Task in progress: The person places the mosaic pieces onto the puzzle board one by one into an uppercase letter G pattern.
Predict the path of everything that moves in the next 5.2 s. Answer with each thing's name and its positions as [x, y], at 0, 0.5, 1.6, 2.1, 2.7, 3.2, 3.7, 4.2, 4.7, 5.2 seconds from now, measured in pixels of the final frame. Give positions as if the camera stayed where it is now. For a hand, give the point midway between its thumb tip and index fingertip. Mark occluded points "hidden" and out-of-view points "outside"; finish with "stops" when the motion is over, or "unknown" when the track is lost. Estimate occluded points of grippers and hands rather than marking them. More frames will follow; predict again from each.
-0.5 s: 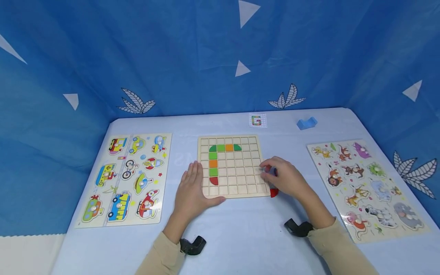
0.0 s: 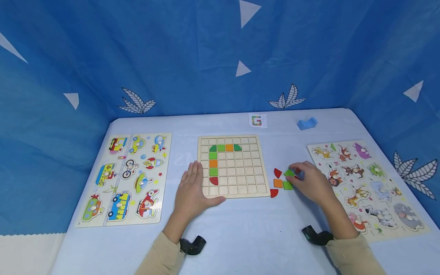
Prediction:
green square mosaic piece: [289, 174] [288, 174] [237, 174] [223, 180] stops
orange square mosaic piece: [278, 183] [278, 183] [278, 183] [278, 183] [278, 183] [278, 183] [278, 183] [278, 183] [278, 182] [264, 173]
right hand: [290, 176] [289, 175] [235, 176] [221, 182] [222, 183] [255, 176] [280, 180] [281, 185] [281, 184] [263, 174]

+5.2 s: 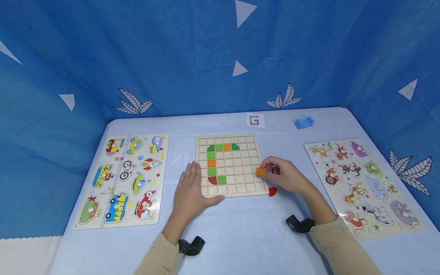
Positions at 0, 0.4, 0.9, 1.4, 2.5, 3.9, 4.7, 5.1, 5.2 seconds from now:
orange square mosaic piece: [261, 172] [234, 177] [230, 179] stops
red quarter-circle mosaic piece: [272, 192] hidden hidden hidden [273, 189] [243, 177] [240, 178] stops
right hand: [261, 174] [234, 179] [231, 181] [231, 186] [271, 195] [240, 180] [236, 182] stops

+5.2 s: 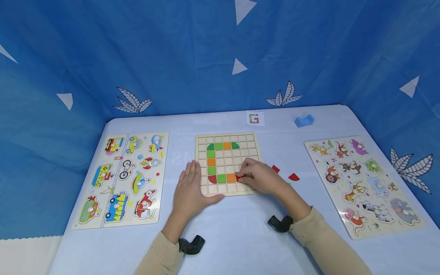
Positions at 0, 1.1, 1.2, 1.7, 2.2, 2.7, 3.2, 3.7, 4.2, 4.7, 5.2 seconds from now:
green square mosaic piece: [289, 183] [289, 183] [286, 187] [285, 185] [265, 169] [241, 167] stops
right hand: [237, 182] [279, 181] [283, 184] [286, 188] [264, 171] [239, 169] [237, 170] [256, 164] [283, 168] [294, 179] [292, 178]

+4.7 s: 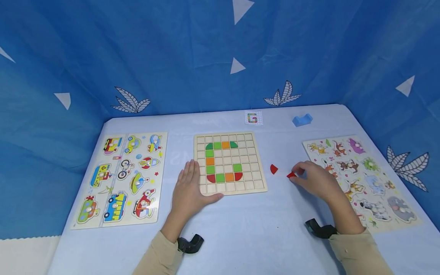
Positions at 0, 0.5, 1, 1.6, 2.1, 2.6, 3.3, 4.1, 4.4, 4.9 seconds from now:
red quarter-circle mosaic piece: [291, 176] [290, 173] [287, 171] [282, 164] [245, 158] [237, 159] stops
red quarter-circle mosaic piece: [274, 169] [274, 169] [274, 169] [274, 169] hidden hidden hidden [274, 169] [274, 169] [259, 160]
right hand: [292, 178] [290, 177] [288, 173] [281, 166] [243, 159] [234, 159] [238, 158] [273, 170] [273, 172] [257, 162]

